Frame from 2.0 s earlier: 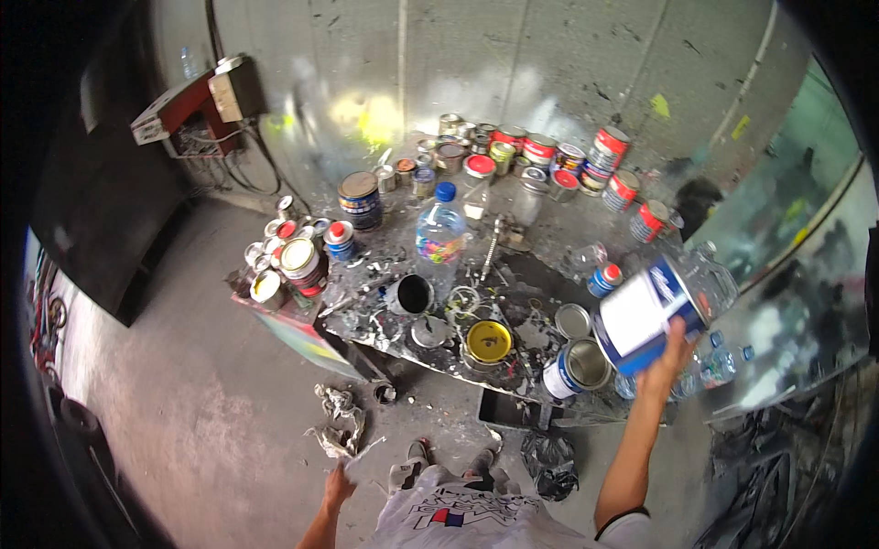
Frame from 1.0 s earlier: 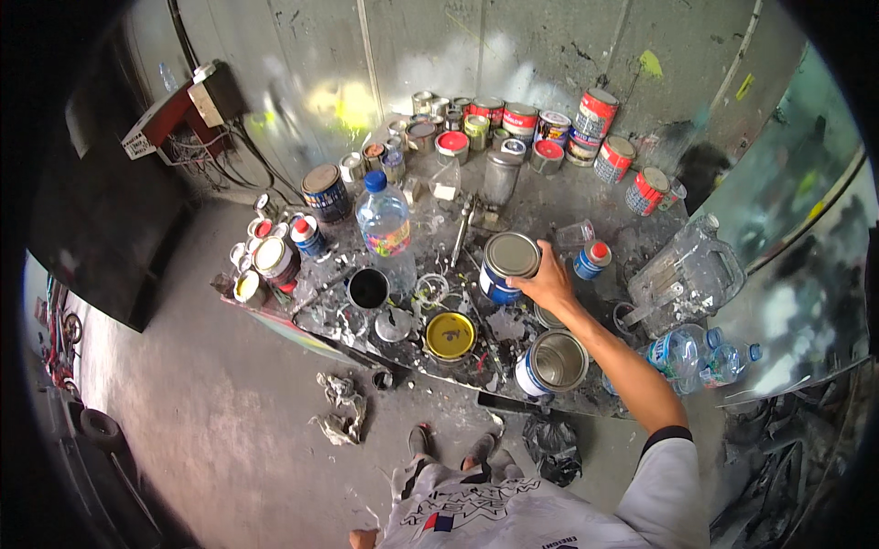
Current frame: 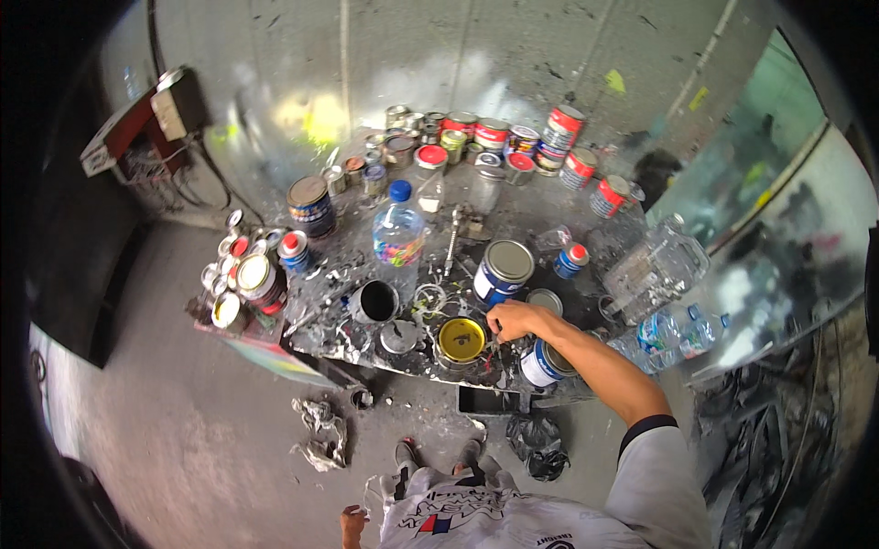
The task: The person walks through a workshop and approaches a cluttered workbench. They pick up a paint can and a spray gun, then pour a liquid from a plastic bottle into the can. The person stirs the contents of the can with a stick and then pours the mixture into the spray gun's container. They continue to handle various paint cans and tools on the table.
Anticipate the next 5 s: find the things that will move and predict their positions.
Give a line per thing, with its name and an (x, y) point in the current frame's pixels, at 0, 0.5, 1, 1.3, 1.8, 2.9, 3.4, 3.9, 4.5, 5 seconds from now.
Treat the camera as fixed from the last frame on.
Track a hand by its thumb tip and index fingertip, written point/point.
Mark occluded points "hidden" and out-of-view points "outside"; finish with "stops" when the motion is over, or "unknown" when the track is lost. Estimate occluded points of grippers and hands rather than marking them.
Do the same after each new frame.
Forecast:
grey metal can lid: (544, 303) (544, 303) (544, 303) (536, 313) (561, 288) (504, 335) stops
black-handled screwdriver: (496, 343) (610, 286) (622, 394) (625, 393) (645, 403) (562, 311) (557, 308) (558, 287) (556, 294) (554, 300)
left hand: (364, 508)/(360, 504) (430, 417)/(442, 409) (527, 321)/(553, 291) (517, 333)/(548, 297) (542, 317)/(575, 266) (506, 305)/(528, 246) (514, 301)/(526, 248) stops
right hand: (506, 339)/(501, 332) (615, 310)/(619, 285) (630, 419)/(639, 398) (633, 417)/(640, 399) (642, 422)/(652, 405) (569, 326)/(573, 310) (569, 316)/(568, 311) (585, 305)/(569, 284) (552, 250)/(549, 247) (581, 329)/(567, 299)

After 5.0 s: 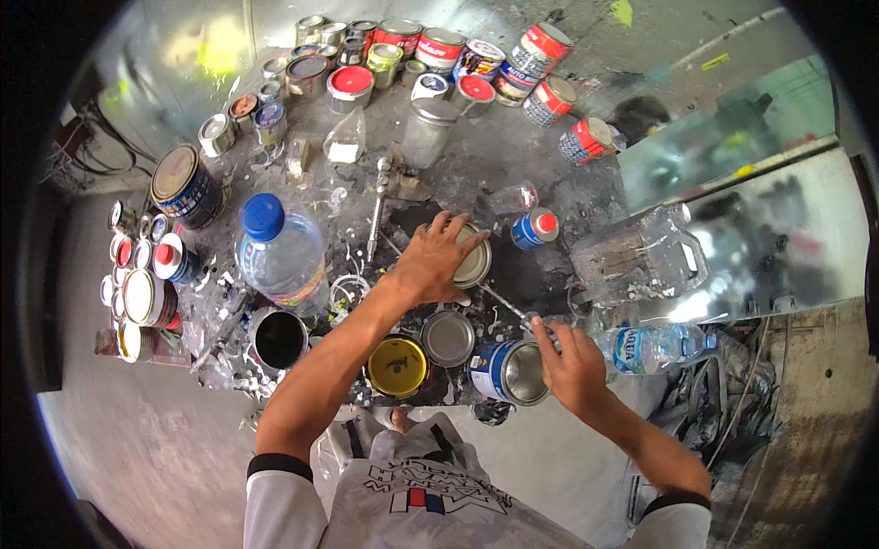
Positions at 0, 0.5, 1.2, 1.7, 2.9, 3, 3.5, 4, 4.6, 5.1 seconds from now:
black-handled screwdriver: (519, 314) (525, 298) (511, 314) (524, 300) (526, 296) (532, 293) (523, 309) (534, 293) (524, 303) (534, 287)
left hand: (460, 297)/(489, 230) (452, 292)/(486, 228) (457, 290)/(479, 225) (459, 287)/(488, 229) (482, 280)/(485, 223) (487, 279)/(487, 225) (484, 282)/(491, 233) (483, 277)/(492, 243) (482, 279)/(489, 253) (481, 274)/(484, 219)
right hand: (551, 351)/(538, 316) (538, 315)/(543, 279) (521, 330)/(526, 310) (534, 321)/(540, 290) (534, 317)/(544, 285) (538, 311)/(546, 280) (532, 321)/(530, 313) (536, 311)/(547, 277) (535, 316)/(531, 310) (538, 307)/(550, 275)

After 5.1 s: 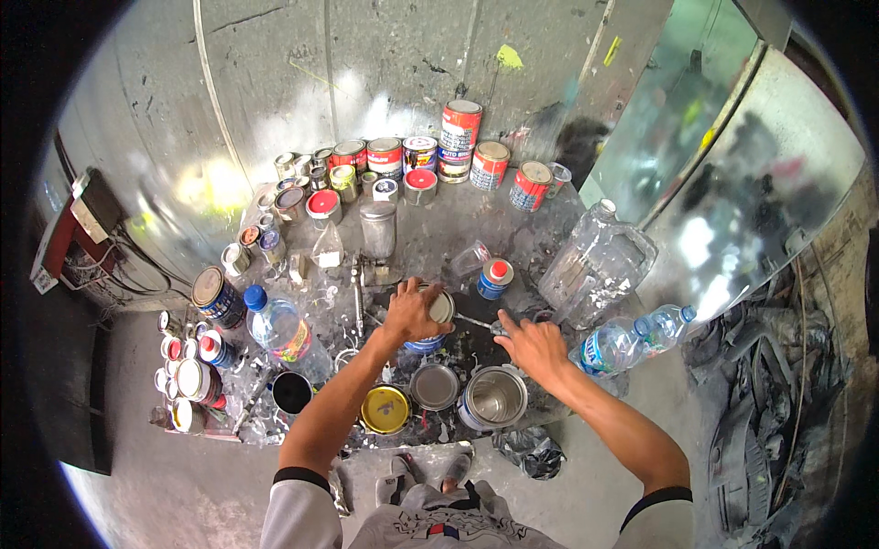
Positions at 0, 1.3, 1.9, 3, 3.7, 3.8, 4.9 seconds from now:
silver lid of the blue can: (434, 306) (438, 310) (436, 305) (444, 306) (442, 303) (440, 304) (395, 283)
left hand: (450, 330)/(442, 285) (446, 338)/(458, 295) (451, 326)/(455, 297) (451, 330)/(459, 291) (450, 326)/(460, 293) (449, 326)/(460, 294) (378, 263)/(402, 257)
right hand: (498, 342)/(504, 313) (491, 352)/(503, 327) (494, 344)/(505, 317) (497, 347)/(506, 335) (499, 338)/(506, 331) (497, 337)/(505, 331) (502, 329)/(510, 325)

